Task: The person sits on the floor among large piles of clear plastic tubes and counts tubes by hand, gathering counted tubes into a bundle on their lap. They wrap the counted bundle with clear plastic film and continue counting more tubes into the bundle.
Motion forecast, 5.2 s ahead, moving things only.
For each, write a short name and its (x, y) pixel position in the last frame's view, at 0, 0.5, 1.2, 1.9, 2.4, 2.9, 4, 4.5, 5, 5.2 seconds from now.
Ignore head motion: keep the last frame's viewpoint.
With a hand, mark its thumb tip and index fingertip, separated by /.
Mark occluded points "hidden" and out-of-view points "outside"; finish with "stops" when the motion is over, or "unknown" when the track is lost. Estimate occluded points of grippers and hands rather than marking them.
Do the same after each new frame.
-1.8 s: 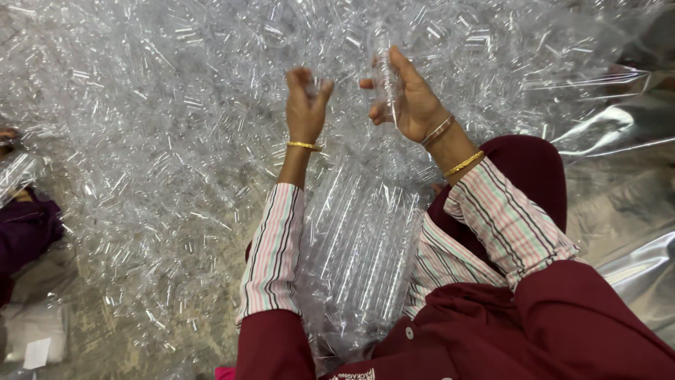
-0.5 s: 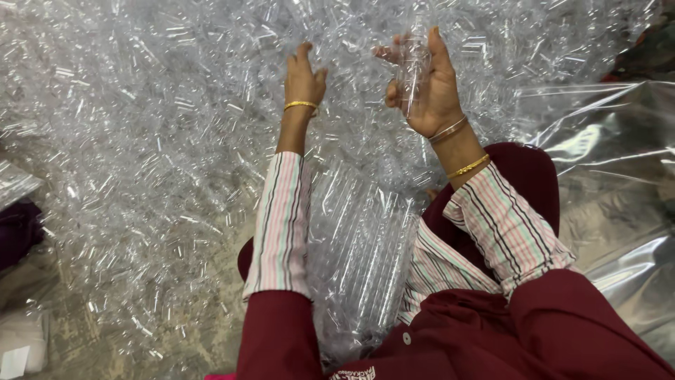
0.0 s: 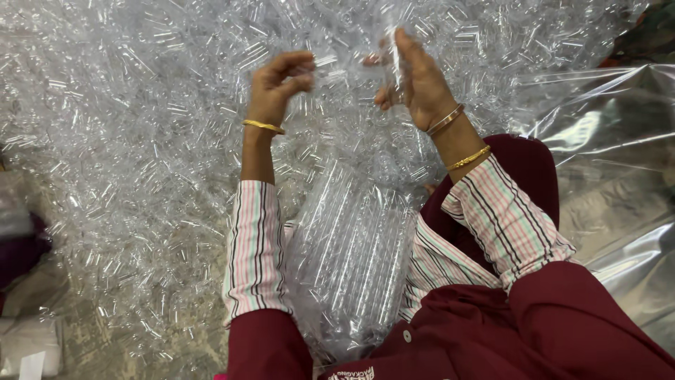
stack of clear plastic tubes: (394, 55) (401, 51) (381, 62) (411, 53) (380, 71) (282, 110) (179, 257) (177, 271) (258, 279) (302, 211)
clear plastic film bag: (601, 114) (601, 114) (601, 114) (601, 114) (601, 114) (601, 114) (673, 65) (571, 56) (473, 105) (417, 134)
left hand: (310, 76)/(311, 51) (321, 101)/(303, 71) (314, 92)/(335, 40) (327, 57)/(325, 36) (265, 61)/(304, 48) (237, 99)/(273, 69) (257, 274)/(235, 259) (263, 287)/(239, 270) (348, 284)/(326, 259) (385, 264)/(363, 246)
right hand: (407, 33)/(380, 41) (423, 23)/(384, 35) (397, 41)/(370, 54) (439, 15)/(395, 28) (399, 49)/(355, 71) (355, 138)/(331, 146) (608, 72)/(607, 30) outside/(624, 1) unknown

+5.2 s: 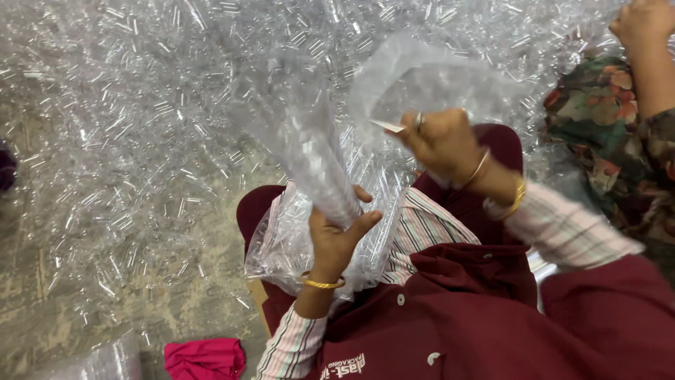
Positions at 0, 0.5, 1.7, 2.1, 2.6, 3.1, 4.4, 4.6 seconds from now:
stack of clear plastic tubes: (311, 158) (290, 148) (139, 208) (305, 183) (311, 174) hidden hidden hidden
clear plastic film bag: (427, 84) (390, 132) (332, 179) (325, 139) (327, 115) (331, 199) (345, 210) (345, 210)
left hand: (376, 218)/(360, 199) (373, 209)/(353, 194) (282, 202)/(259, 197) (281, 227)/(260, 206) (303, 222)/(284, 191) (367, 249)/(371, 219) (276, 142)/(259, 139) (294, 139)/(274, 126)
right hand: (394, 128)/(406, 129) (368, 176)/(373, 174) (372, 187)/(364, 169) (397, 138)/(370, 88) (361, 186)/(307, 163) (309, 315)/(241, 286) (378, 147)/(377, 124) (368, 116)/(375, 94)

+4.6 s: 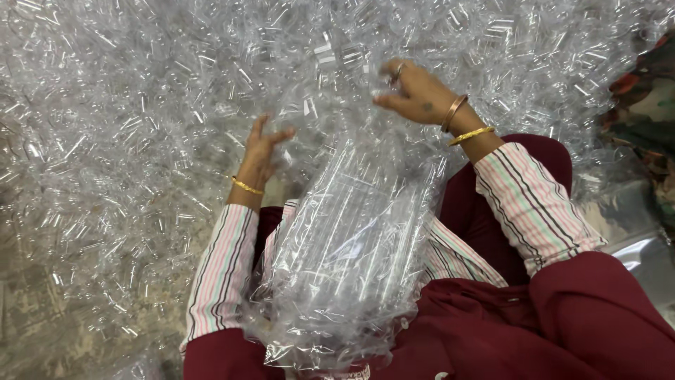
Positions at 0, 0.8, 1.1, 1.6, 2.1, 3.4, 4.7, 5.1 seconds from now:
stack of clear plastic tubes: hidden (361, 91) (384, 50) (346, 95) (359, 85) (373, 50) (415, 39) (409, 47)
left hand: (292, 128)/(268, 109) (352, 118)/(351, 66) (313, 84)/(291, 42) (322, 94)/(328, 46) (269, 81)/(287, 87) (306, 45)/(304, 33) (311, 78)/(325, 49) (328, 98)/(320, 66)
right hand: (377, 103)/(385, 71) (353, 110)/(358, 76) (391, 62)/(370, 45) (347, 108)/(330, 101) (353, 107)/(337, 95) (379, 63)/(362, 45) (443, 13)/(402, 9) (433, 23)/(392, 22)

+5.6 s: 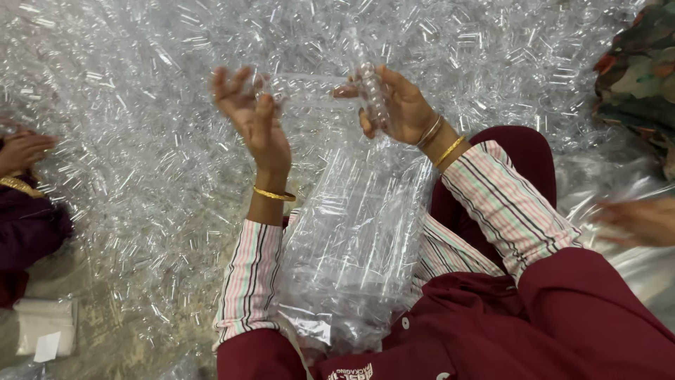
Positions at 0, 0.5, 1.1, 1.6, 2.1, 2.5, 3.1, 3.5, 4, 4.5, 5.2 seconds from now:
stack of clear plastic tubes: (369, 90) (285, 120) (292, 203) (305, 284) (344, 252) hidden hidden hidden hidden hidden hidden
stack of clear plastic tubes: hidden hidden hidden hidden hidden hidden hidden hidden hidden (354, 103) (334, 113)
left hand: (285, 101)/(241, 70) (226, 123)/(240, 91) (276, 240)/(261, 210) (278, 307)/(256, 279) (327, 303)/(302, 277) (350, 281)/(348, 261) (264, 262)/(255, 245) (235, 183)/(236, 184) (289, 153)/(267, 148) (318, 148)/(302, 123) (332, 143)/(313, 94)
right hand: (385, 65)/(351, 80) (352, 135)/(333, 148) (328, 192)/(317, 174) (404, 261)/(379, 259) (349, 289)/(300, 277) (330, 312)/(281, 302) (318, 309)/(283, 283) (363, 96)/(360, 77) (356, 119)/(352, 96) (342, 118)/(342, 95) (334, 136)/(327, 87)

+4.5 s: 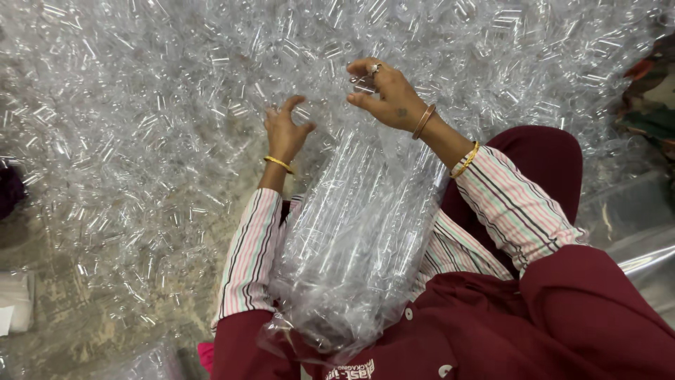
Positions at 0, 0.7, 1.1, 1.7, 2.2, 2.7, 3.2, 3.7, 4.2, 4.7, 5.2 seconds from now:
stack of clear plastic tubes: (364, 82) (342, 91) (361, 70) (346, 104) (341, 103) (350, 87) (335, 110) (341, 103) (339, 107) (350, 105) (348, 101)
left hand: (315, 126)/(300, 97) (336, 124)/(324, 67) (314, 136)/(325, 100) (302, 115)/(303, 107) (344, 121)/(303, 72) (306, 164)/(316, 137) (321, 119)/(301, 92) (289, 120)/(271, 100) (294, 118)/(277, 91) (311, 131)/(305, 97) (308, 151)/(291, 116)
right hand: (349, 98)/(351, 72) (340, 117)/(337, 61) (349, 93)/(345, 60) (344, 125)/(340, 113) (347, 107)/(329, 86) (358, 84)/(340, 74) (337, 124)/(324, 110) (346, 97)/(340, 118) (346, 93)/(328, 109) (373, 85)/(325, 98) (369, 82)/(327, 96)

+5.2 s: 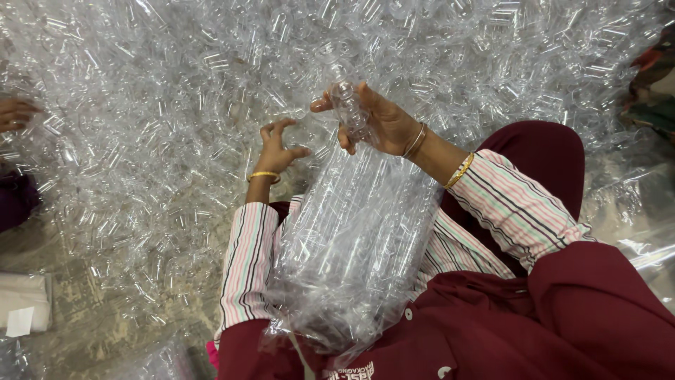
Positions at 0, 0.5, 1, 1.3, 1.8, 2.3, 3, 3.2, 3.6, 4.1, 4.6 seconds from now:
stack of clear plastic tubes: (346, 100) (336, 105) (351, 92) (356, 92) (346, 101) (344, 115) (359, 91) (354, 92) (356, 96) (294, 146) (308, 189)
left hand: (310, 150)/(293, 116) (301, 116)/(257, 78) (286, 127)/(242, 80) (263, 141)/(235, 89) (294, 167)/(249, 83) (257, 89)/(263, 64) (224, 87)/(216, 66) (280, 83)/(272, 62) (229, 92)/(272, 76) (242, 149)/(230, 105) (300, 245)/(277, 209)
right hand: (366, 80)/(325, 96) (351, 90)/(321, 99) (369, 69)/(331, 80) (371, 64)/(333, 79) (359, 87)/(328, 104) (359, 100)/(331, 124) (378, 56)/(338, 71) (376, 68)/(335, 84) (375, 71)/(335, 102) (343, 150)/(343, 175) (321, 230)/(303, 235)

